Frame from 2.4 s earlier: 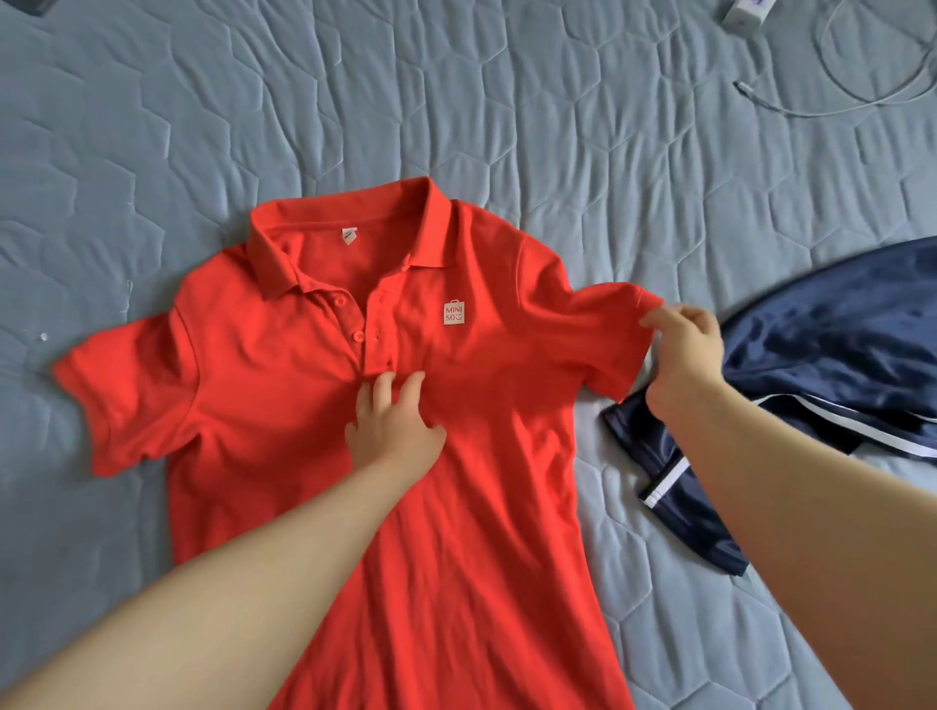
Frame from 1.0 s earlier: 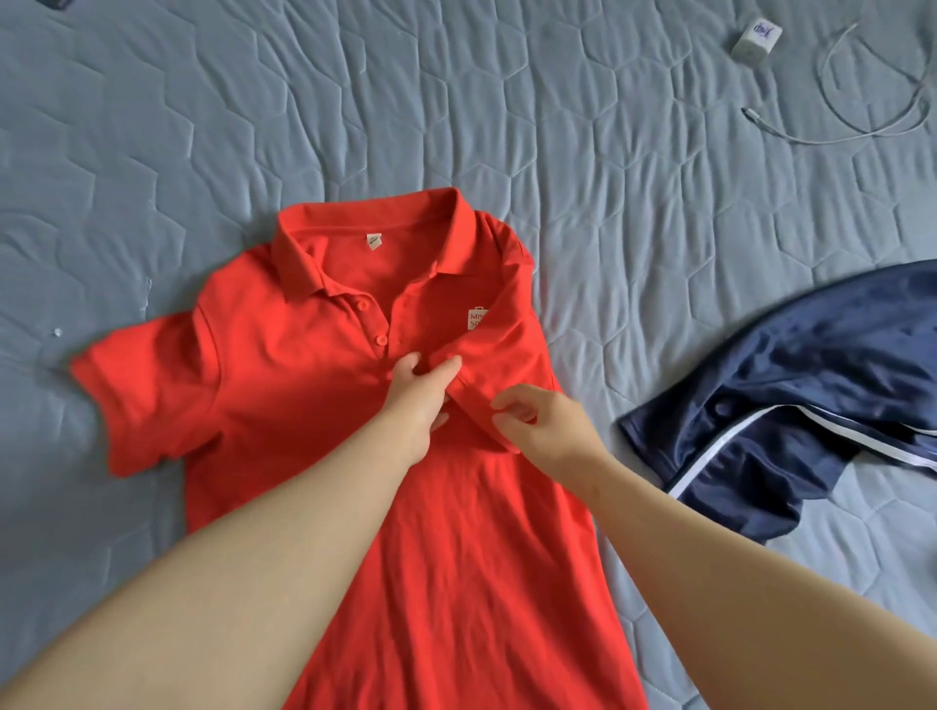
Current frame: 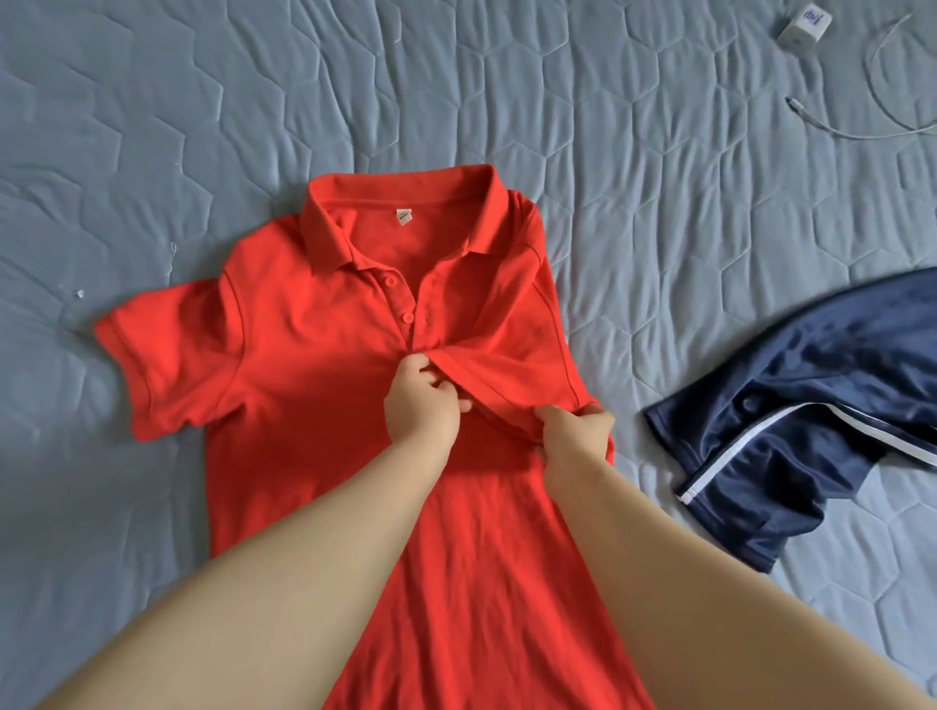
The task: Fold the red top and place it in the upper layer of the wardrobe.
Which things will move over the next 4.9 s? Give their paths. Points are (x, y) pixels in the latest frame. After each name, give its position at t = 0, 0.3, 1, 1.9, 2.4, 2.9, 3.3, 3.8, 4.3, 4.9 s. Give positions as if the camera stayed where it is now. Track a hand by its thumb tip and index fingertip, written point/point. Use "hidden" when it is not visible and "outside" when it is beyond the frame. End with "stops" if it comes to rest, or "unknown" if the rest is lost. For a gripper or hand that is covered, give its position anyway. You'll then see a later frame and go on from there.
red polo shirt: (447, 476) (429, 479) (363, 494) (378, 481) (384, 461) (387, 465) (393, 482) (395, 491) (411, 477) (404, 466)
left hand: (441, 380)/(438, 356) (402, 399)/(399, 382) (169, 378)/(162, 392) (294, 353)/(265, 336) (260, 299)/(325, 271) (261, 257)/(240, 229) (273, 366)/(251, 354) (260, 506)/(245, 502) (248, 357)/(231, 380) (255, 363)/(238, 370)
right hand: (538, 406)/(570, 405) (547, 402)/(569, 400) (367, 429)/(363, 431) (341, 376)/(347, 387) (355, 391)/(352, 388) (357, 376)/(355, 373) (374, 414)/(372, 414) (424, 496)/(423, 494) (274, 505)/(277, 502) (283, 537)/(294, 506)

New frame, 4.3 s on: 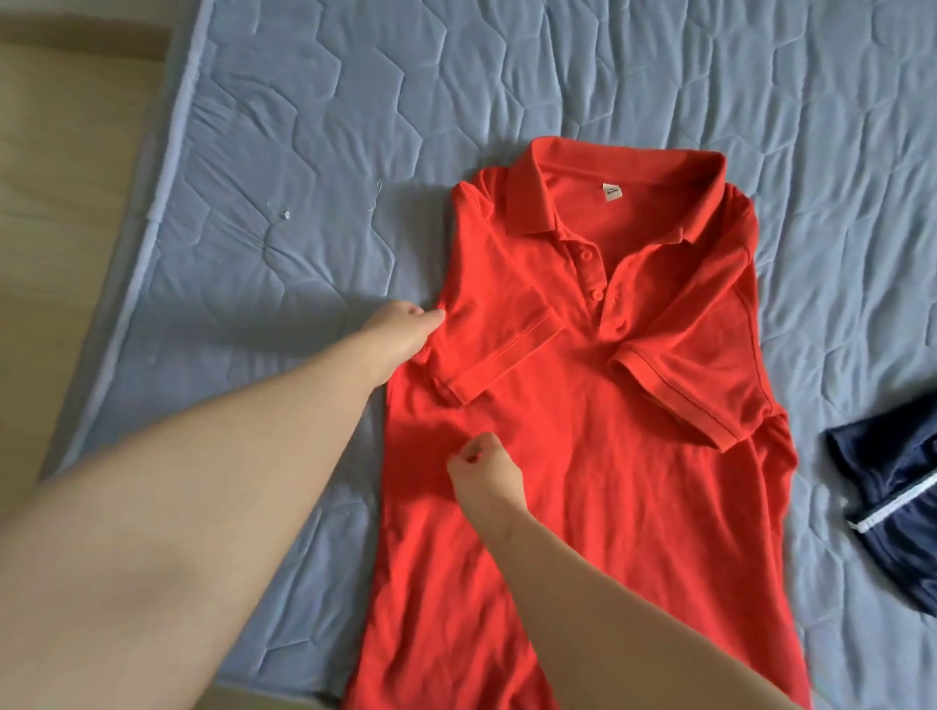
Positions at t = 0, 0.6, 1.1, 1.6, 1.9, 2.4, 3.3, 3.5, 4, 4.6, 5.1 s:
red polo shirt: (586, 454) (584, 442) (632, 461) (697, 471) (715, 490) (702, 486) (720, 500) (705, 493) (697, 505) (745, 590) outside
left hand: (443, 307)/(430, 327) (436, 314)/(429, 318) (512, 253)/(498, 252) (732, 283)/(714, 241) (739, 374)/(732, 325) (641, 668)/(614, 618) outside/(733, 702) (645, 690)/(575, 633) outside/(590, 699) outside outside
right hand: (453, 454)/(455, 452) (444, 486)/(449, 458) (514, 509)/(519, 529) (742, 536)/(752, 576) (705, 580)/(731, 596) (714, 641)/(722, 646) outside (748, 687)/(750, 670) (743, 702)/(777, 702) outside outside

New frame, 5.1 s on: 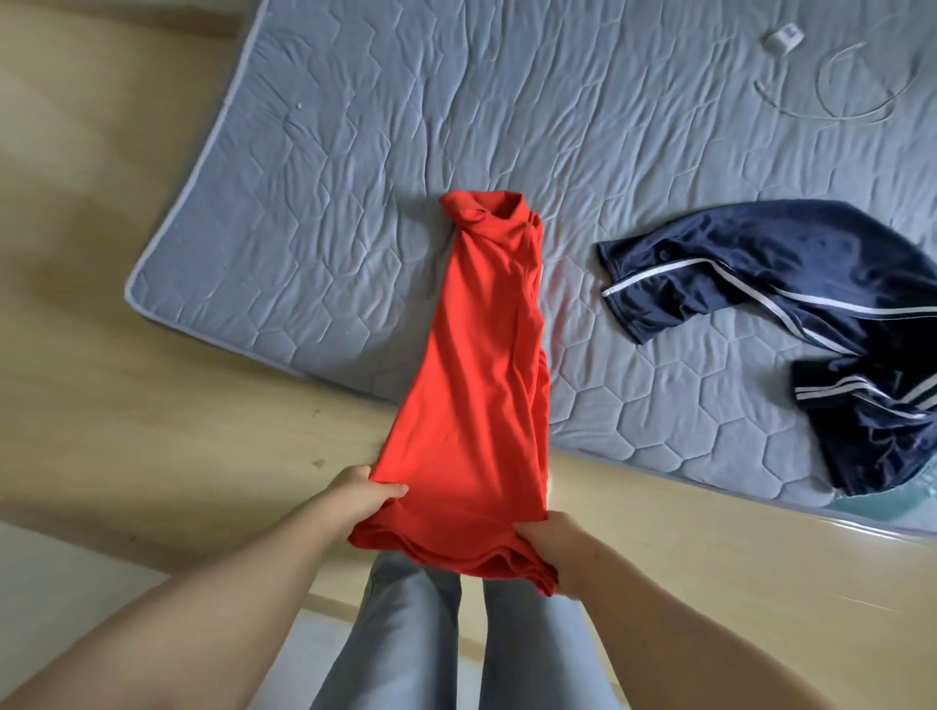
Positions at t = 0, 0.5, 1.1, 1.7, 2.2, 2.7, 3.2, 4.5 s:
red polo shirt: (476, 395) (493, 303) (494, 305) (502, 302) (499, 293) (499, 280) (504, 296) (516, 190)
left hand: (407, 488)/(400, 488) (433, 319)/(444, 309) (439, 216)/(456, 181) (491, 215)/(472, 172) (456, 277)/(481, 267) (463, 197)/(467, 193) (473, 213)/(465, 194) (483, 172)/(485, 162)
right hand: (518, 533)/(510, 534) (543, 355)/(536, 360) (516, 240)/(532, 219) (552, 240)/(573, 241) (534, 319)/(533, 289) (561, 208)/(559, 201) (538, 231)/(574, 236) (550, 189)/(553, 179)

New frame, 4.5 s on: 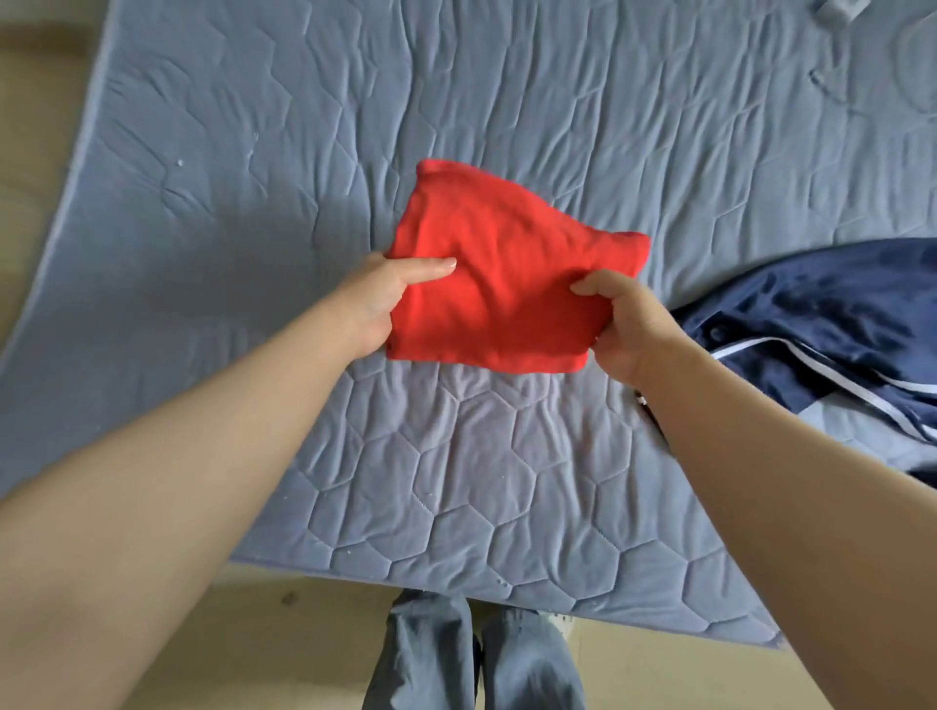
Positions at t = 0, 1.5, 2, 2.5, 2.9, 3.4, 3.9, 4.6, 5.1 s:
red polo shirt: (505, 278) (485, 394) (486, 390) (484, 410) (316, 383) hidden hidden hidden hidden
left hand: (454, 274)/(455, 258) (413, 346)/(397, 331) (453, 354)/(440, 332) (446, 360)/(430, 378) (55, 313)/(147, 358) unknown
right hand: (563, 291)/(568, 278) (507, 371)/(512, 337) (491, 358)/(499, 324) (521, 377)/(544, 396) (393, 287)/(421, 323) unknown

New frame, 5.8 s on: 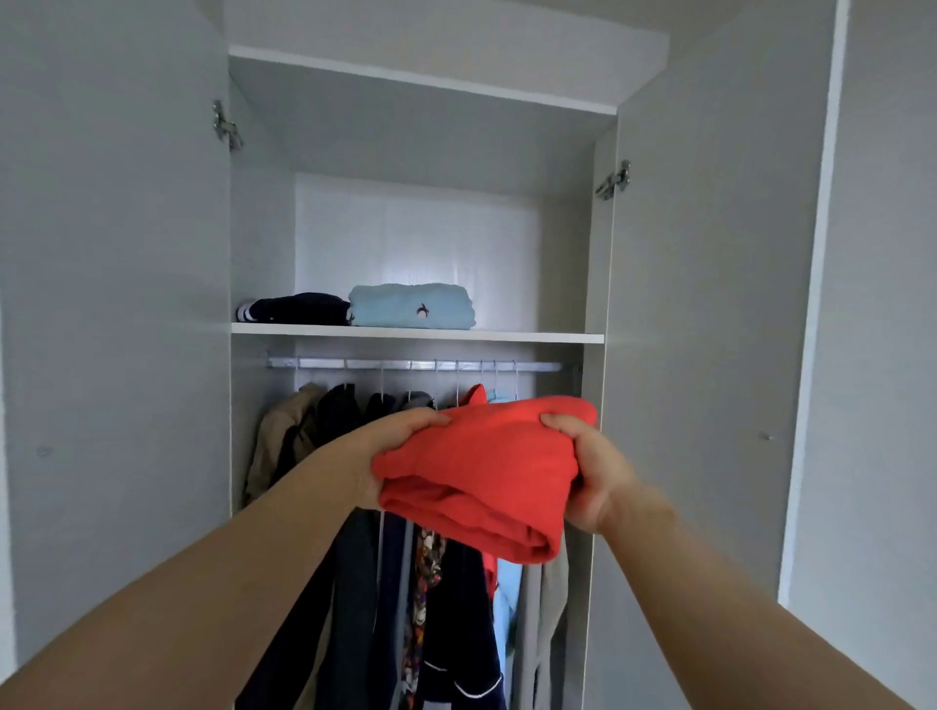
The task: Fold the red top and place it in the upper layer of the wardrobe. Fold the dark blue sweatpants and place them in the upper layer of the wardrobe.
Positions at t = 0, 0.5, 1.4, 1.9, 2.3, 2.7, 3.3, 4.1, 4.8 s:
red polo shirt: (486, 471) (519, 340) (511, 322) (491, 319) (486, 317) (495, 315) (495, 315) hidden hidden
left hand: (459, 424)/(458, 456) (485, 316)/(491, 306) (496, 305)/(499, 305) (466, 299)/(464, 300) (466, 298)/(460, 301) (472, 291)/(480, 286) (518, 481)/(526, 479) outside unknown
right hand: (529, 421)/(513, 434) (538, 314)/(530, 321) (516, 305)/(510, 305) (500, 304)/(485, 297) (483, 314)/(470, 316) (497, 300)/(489, 302) (559, 477)/(553, 472) unknown

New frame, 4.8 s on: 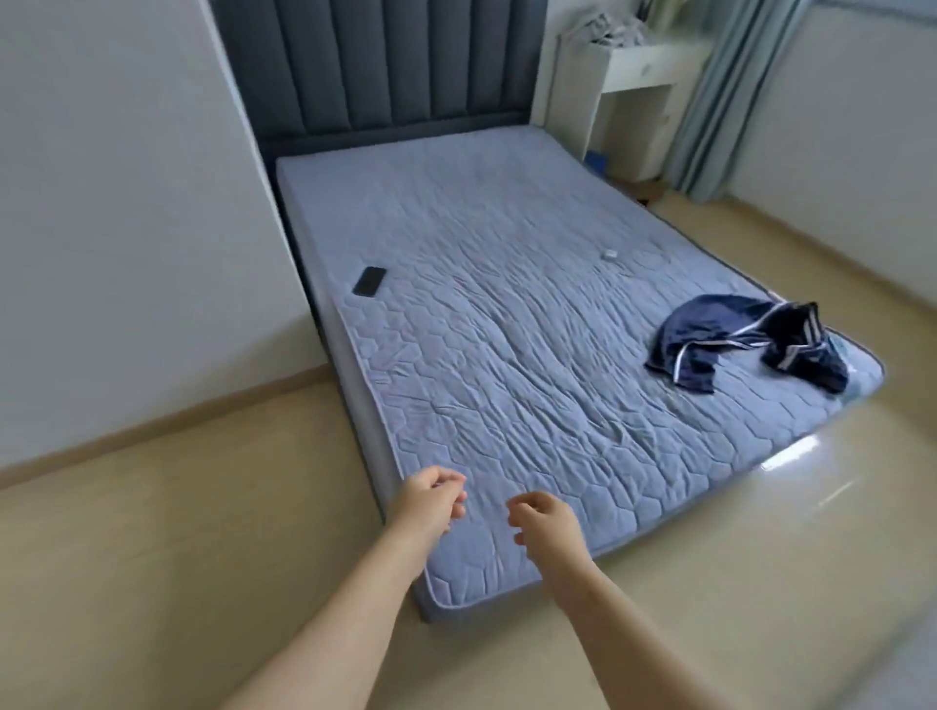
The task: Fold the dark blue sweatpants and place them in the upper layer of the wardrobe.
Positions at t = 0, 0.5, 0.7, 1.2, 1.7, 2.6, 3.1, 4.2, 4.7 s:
dark blue sweatpants with white stripes: (739, 325) (739, 325) (739, 325) (739, 325) (739, 325) (770, 304) (731, 290) (742, 61) (707, 113)
left hand: (455, 479)/(464, 482) (664, 411)/(679, 413) (713, 363)/(729, 365) (801, 329)/(813, 326) (774, 356)/(783, 354) (787, 347)/(774, 329) (725, 231)/(720, 236) outside outside
right hand: (513, 513)/(500, 510) (717, 459)/(710, 455) (767, 397)/(758, 395) (840, 356)/(832, 357) (810, 359)/(796, 360) (787, 314)/(783, 312) (772, 215)/(762, 208) outside outside

